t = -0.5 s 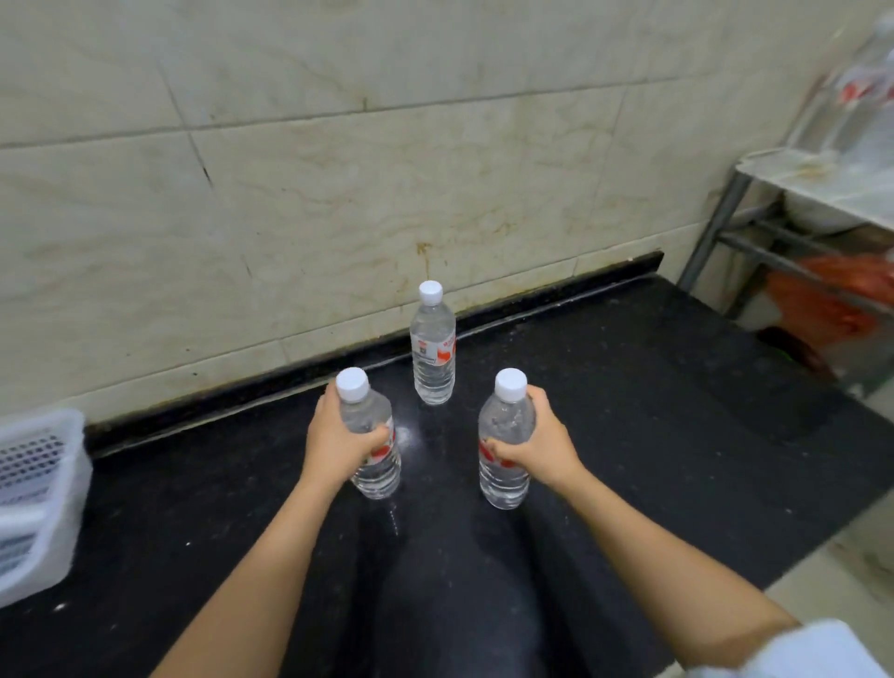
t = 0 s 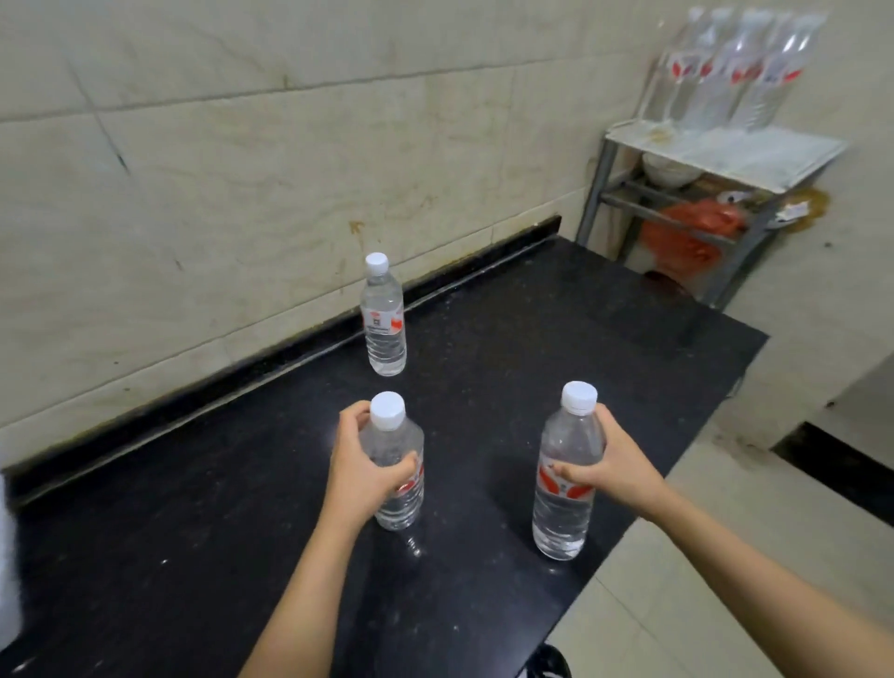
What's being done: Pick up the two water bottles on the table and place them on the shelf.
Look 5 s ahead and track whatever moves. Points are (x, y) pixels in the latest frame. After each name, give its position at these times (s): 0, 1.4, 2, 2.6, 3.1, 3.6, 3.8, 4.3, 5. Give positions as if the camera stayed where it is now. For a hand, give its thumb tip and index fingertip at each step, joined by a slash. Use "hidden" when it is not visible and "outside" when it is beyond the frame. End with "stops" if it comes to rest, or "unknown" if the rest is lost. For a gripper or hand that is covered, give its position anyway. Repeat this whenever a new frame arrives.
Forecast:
clear water bottle with red label: (394, 466) outside outside (856, 92) (785, 79) (756, 82) stops
clear water bottle with red label: (567, 475) outside outside (873, 112) (750, 103) (709, 105) (704, 107) (717, 105) (711, 98)
left hand: (414, 458)/(379, 407) outside outside (848, 73)/(873, 39) (781, 62)/(797, 29) (764, 65)/(762, 32) (766, 64)/(763, 32) (775, 61)/(759, 32) (761, 116)/(735, 105)
right hand: (551, 470)/(563, 416) outside outside outside (817, 61)/(827, 28) (761, 73)/(771, 36) (765, 61)/(758, 33) (778, 35)/(775, 14) (807, 69)/(795, 52)

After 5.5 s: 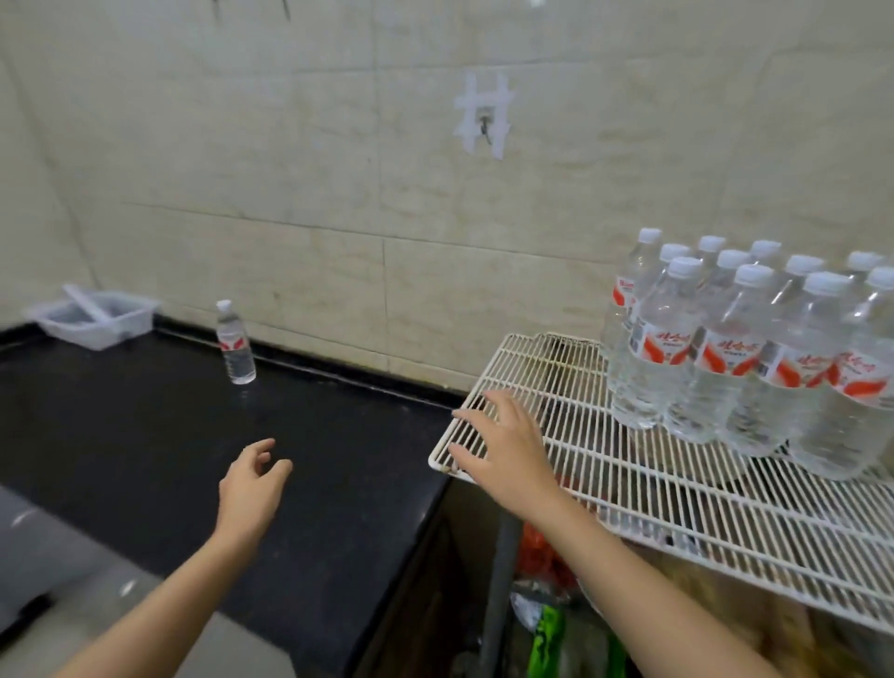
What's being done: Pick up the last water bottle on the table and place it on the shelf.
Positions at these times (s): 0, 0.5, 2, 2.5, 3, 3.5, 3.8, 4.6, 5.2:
clear water bottle with red label: (235, 344) (235, 344) (235, 344) (231, 348) (201, 373) (163, 397) (168, 436) (567, 432) outside
left hand: (285, 462)/(276, 440) (142, 485)/(128, 456) outside (85, 367)/(86, 355) (130, 367)/(144, 354) (121, 406)/(167, 372) (123, 448)/(150, 409) (535, 482)/(550, 398) (719, 521)/(714, 464)
right hand: (448, 438)/(451, 401) (306, 461)/(311, 415) (199, 314)/(220, 300) (220, 316)/(228, 310) (187, 334)/(198, 332) (118, 346)/(118, 330) (123, 377)/(114, 355) (519, 307)/(500, 252) outside

